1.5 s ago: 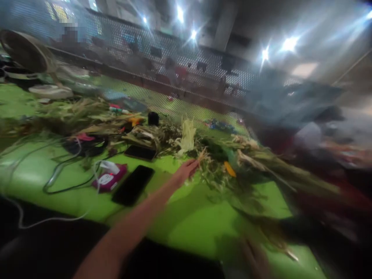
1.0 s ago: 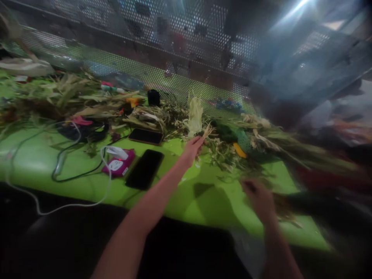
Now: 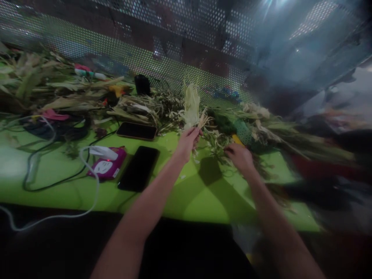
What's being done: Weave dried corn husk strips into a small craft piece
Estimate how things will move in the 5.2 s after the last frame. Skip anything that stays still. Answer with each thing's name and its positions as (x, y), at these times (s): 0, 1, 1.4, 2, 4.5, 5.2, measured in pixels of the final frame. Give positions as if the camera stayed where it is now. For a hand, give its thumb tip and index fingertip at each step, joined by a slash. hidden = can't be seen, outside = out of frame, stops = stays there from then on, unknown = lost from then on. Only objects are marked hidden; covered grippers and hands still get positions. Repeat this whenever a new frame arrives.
small bundle of pale corn husk strips: (199, 129) (198, 127) (201, 128) (207, 131) (200, 128) (202, 135)
thin corn husk tying strip: (224, 150) (226, 177) (229, 185) (231, 177) (210, 160) (210, 160)
left hand: (201, 128)/(201, 135) (200, 126)/(200, 134) (202, 128)/(201, 135) (208, 132)/(207, 140) (200, 131)/(200, 137) (205, 135)/(201, 142)
right hand: (228, 151)/(224, 150) (228, 176)/(227, 173) (236, 194)/(230, 184) (234, 175)/(235, 175) (184, 271)/(168, 276) unknown

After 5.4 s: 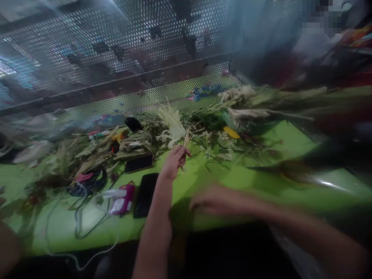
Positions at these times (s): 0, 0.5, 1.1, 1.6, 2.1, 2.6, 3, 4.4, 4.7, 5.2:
small bundle of pale corn husk strips: (185, 147) (187, 148) (193, 150) (204, 150) (207, 154) (216, 160) (204, 157) (205, 156) (204, 150) (205, 150)
thin corn husk tying strip: (210, 161) (212, 154) (213, 156) (211, 157) (213, 157) (215, 156) (206, 158) (208, 158) (207, 156) (206, 155)
left hand: (186, 147)/(188, 153) (189, 147)/(189, 153) (194, 149)/(195, 155) (205, 152)/(206, 158) (203, 155)/(207, 160) (212, 161)/(213, 168) (203, 157)/(204, 161) (205, 159)/(206, 162) (201, 152)/(204, 156) (202, 152)/(205, 155)
right hand: (200, 210)/(192, 213) (217, 155)/(214, 155) (219, 159)/(216, 160) (211, 158)/(213, 156) (213, 155)/(214, 155) (214, 156)/(216, 156) (209, 159)/(207, 163) (209, 158)/(207, 160) (209, 156)/(209, 158) (209, 156)/(210, 157)

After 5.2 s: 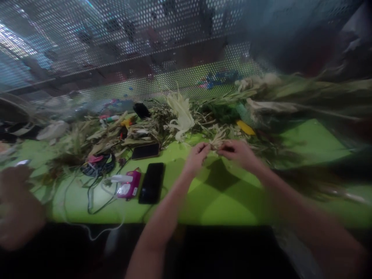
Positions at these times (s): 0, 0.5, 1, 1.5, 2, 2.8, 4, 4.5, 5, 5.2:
small bundle of pale corn husk strips: (214, 144) (222, 151) (214, 146) (217, 151) (212, 159) (208, 165) (210, 166) (213, 161) (211, 161) (211, 166)
thin corn husk tying strip: (214, 150) (223, 152) (221, 151) (219, 150) (217, 150) (218, 152) (215, 152) hidden hidden hidden
left hand: (211, 147)/(213, 150) (217, 153)/(219, 156) (212, 152)/(213, 153) (213, 150)/(214, 154) (213, 150)/(212, 152) (217, 149)/(215, 153) (216, 153)/(212, 151) (214, 154)/(212, 150) (211, 152)/(214, 150) (212, 151)/(214, 150)
right hand: (218, 151)/(219, 153) (221, 149)/(220, 152) (219, 149)/(217, 151) (224, 146)/(222, 145) (224, 149)/(224, 149) (220, 152)/(225, 153) (220, 154)/(219, 156) (220, 153)/(218, 153) (219, 152)/(217, 149) (218, 153)/(215, 149)

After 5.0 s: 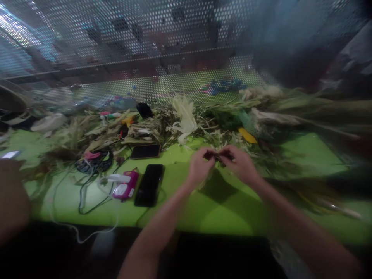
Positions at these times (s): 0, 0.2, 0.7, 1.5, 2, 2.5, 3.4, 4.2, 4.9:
small bundle of pale corn husk strips: (213, 167) (213, 172) (214, 170) (211, 158) (215, 158) (216, 158) (216, 165) (217, 163) (217, 167)
left hand: (214, 157)/(216, 155) (215, 156)/(216, 155) (214, 159)/(217, 157) (208, 149)/(205, 152) (212, 151)/(207, 153) (212, 149)/(208, 152) (218, 159)/(217, 156) (215, 156)/(213, 155) (215, 159)/(216, 155)
right hand: (221, 158)/(220, 155) (220, 159)/(217, 155) (224, 156)/(223, 154) (224, 154)/(225, 156) (225, 151)/(228, 153) (223, 151)/(227, 153) (221, 154)/(222, 156) (223, 156)/(221, 156) (221, 158)/(219, 158)

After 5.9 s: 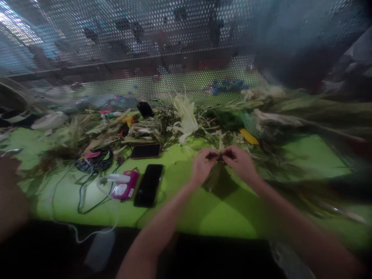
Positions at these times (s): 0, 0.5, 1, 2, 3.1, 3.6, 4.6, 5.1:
small bundle of pale corn husk strips: (217, 167) (216, 166) (218, 154) (215, 163) (219, 154) (216, 153) (219, 156) (209, 154)
left hand: (217, 158)/(219, 157) (217, 157)/(218, 156) (212, 152)/(210, 154) (222, 159)/(216, 151) unknown
right hand: (223, 157)/(222, 156) (224, 158)/(221, 157) (229, 157)/(230, 156) (222, 156)/(222, 153) (224, 159)/(223, 158) (219, 159)/(220, 155) (229, 161)/(230, 164) unknown

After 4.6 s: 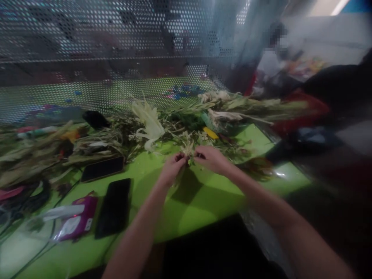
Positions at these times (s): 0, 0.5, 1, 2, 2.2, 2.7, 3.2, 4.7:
small bundle of pale corn husk strips: (187, 155) (178, 155) (179, 156) (185, 164) (185, 163) (180, 157) (184, 159) (192, 144)
yellow-handled scissors: (253, 167) hidden hidden (199, 160) (199, 159) (215, 160) (230, 170) (226, 168)
left hand: (189, 157)/(187, 159) (181, 153)/(181, 154) (180, 152)/(180, 153) (187, 155)/(187, 155) (187, 157)/(188, 156) (183, 154)/(183, 154) (180, 151)/(178, 150) (190, 158)/(191, 162)

